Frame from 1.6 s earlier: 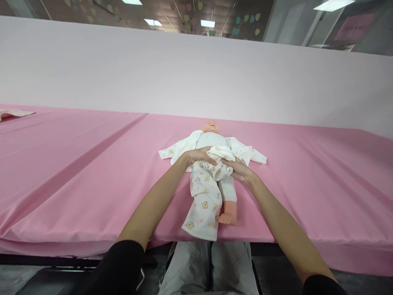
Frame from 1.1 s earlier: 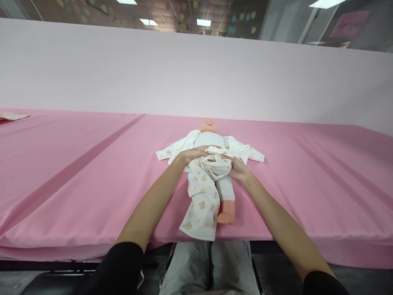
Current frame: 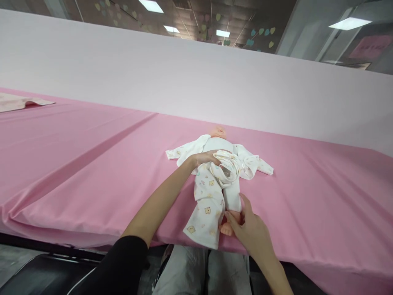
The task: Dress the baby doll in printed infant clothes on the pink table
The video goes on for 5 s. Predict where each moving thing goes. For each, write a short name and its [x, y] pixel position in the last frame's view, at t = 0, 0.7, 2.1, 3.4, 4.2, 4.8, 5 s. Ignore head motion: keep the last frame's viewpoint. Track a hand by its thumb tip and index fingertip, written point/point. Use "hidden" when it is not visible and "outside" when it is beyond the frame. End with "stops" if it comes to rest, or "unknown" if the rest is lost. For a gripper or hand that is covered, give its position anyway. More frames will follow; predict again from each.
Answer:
baby doll: [217, 146] [219, 146] [222, 137] [225, 142] [227, 147] stops
printed white baby pants: [209, 190] [210, 191] [216, 189] [226, 191] stops
left hand: [222, 168]/[232, 154] [220, 175]/[234, 166] [232, 166]/[236, 154] [236, 156]/[237, 154] unknown
right hand: [230, 212]/[238, 196] [252, 156]/[250, 147] [233, 171]/[231, 155] [243, 168]/[249, 155] [244, 164]/[248, 161] [269, 164]/[253, 168] [262, 158]/[254, 169]

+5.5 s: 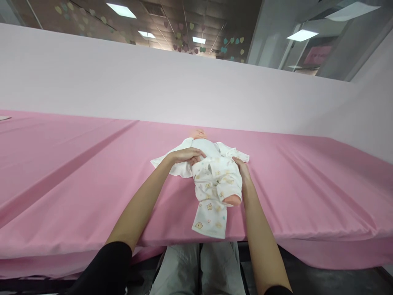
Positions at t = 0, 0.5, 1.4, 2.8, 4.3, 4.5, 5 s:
printed white baby pants: [214, 185] [214, 193] [202, 191] [200, 193] [203, 191] stops
right hand: [231, 158]/[228, 161] [222, 163]/[222, 165] [213, 167]/[217, 172] [206, 165]/[203, 163] [212, 159]/[216, 161] [213, 159]/[218, 161] [212, 162]/[217, 164]

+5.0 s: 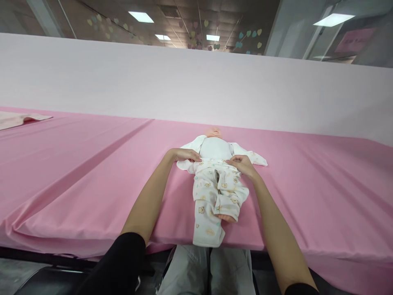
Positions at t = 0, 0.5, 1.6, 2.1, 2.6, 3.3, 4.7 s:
baby doll: [215, 147] [215, 147] [220, 141] [227, 141] [229, 142] [223, 144] [220, 138]
printed white baby pants: [215, 189] [214, 187] [215, 180] [215, 178] [213, 185] [212, 187] [202, 174]
left hand: [202, 163]/[195, 163] [210, 153]/[207, 155] [209, 142]/[212, 144] [207, 140]/[216, 143] [206, 143]/[206, 147] [205, 148]/[198, 151] [197, 136]/[202, 139]
right hand: [226, 161]/[231, 164] [233, 161]/[235, 165] [233, 153]/[232, 158] [240, 152]/[230, 155] [241, 152]/[239, 155] [233, 154]/[233, 157] [235, 152]/[233, 150]

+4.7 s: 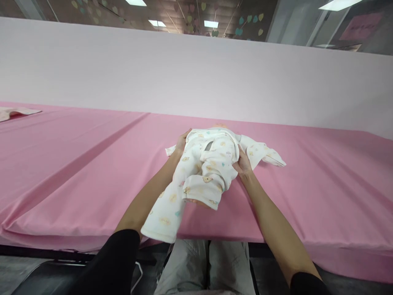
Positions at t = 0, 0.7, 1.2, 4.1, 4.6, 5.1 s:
baby doll: [218, 130] [217, 133] [218, 132] [210, 136] [215, 136] [217, 138]
printed white baby pants: [200, 169] [207, 173] [196, 171] [207, 180] [202, 180] [207, 182]
left hand: [194, 129]/[199, 132] [197, 132]/[196, 135] [191, 132]/[192, 136] [196, 144]/[192, 147] [199, 138]/[191, 144] [202, 141]/[197, 148]
right hand: [234, 146]/[232, 143] [231, 145]/[228, 144] [222, 160]/[225, 143] [229, 151]/[230, 151] [229, 147]/[230, 154] [233, 150]/[233, 155]

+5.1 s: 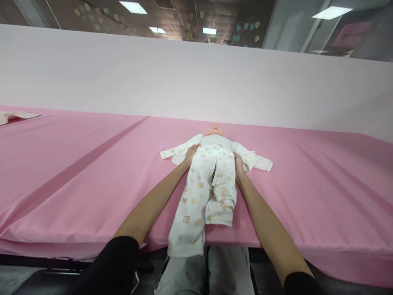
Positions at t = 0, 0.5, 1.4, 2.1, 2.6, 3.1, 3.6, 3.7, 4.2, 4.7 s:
printed white baby pants: [206, 185] [204, 185] [204, 182] [199, 178] [205, 172] [209, 177] stops
printed white baby shirt: [183, 149] [183, 149] [183, 149] [183, 149] [183, 149] [183, 149] [190, 146] [192, 147] [188, 144] [194, 139]
left hand: [201, 144]/[196, 152] [199, 147]/[196, 150] [200, 143]/[199, 147] [198, 143]/[198, 147] [198, 139]/[197, 141] [194, 143]/[188, 143] [197, 137]/[194, 134] [196, 139]/[194, 137] [211, 135]/[214, 133] [221, 141]/[224, 139]
right hand: [231, 153]/[231, 158] [231, 154]/[232, 156] [229, 153]/[230, 153] [230, 149]/[228, 150] [231, 145]/[231, 147] [233, 146]/[233, 145] [229, 141]/[227, 143] [233, 143]/[231, 143] [235, 148]/[236, 148] [242, 147]/[244, 148]

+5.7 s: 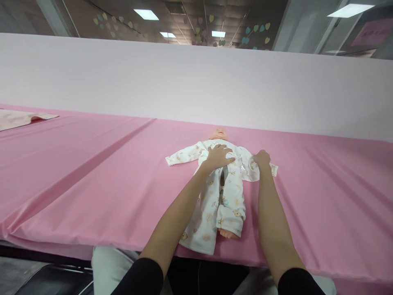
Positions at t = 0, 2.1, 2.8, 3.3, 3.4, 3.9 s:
printed white baby pants: [216, 193] [217, 192] [219, 197] [221, 200] [220, 199] [223, 205]
printed white baby shirt: [206, 152] [216, 157] stops
left hand: [235, 159]/[233, 153] [259, 237]/[270, 247] [227, 257]/[239, 237] [253, 285]/[259, 274] [238, 245]/[239, 231] [239, 285]/[246, 273]
right hand: [256, 158]/[257, 153] [234, 144]/[232, 138] [235, 142]/[233, 137] stops

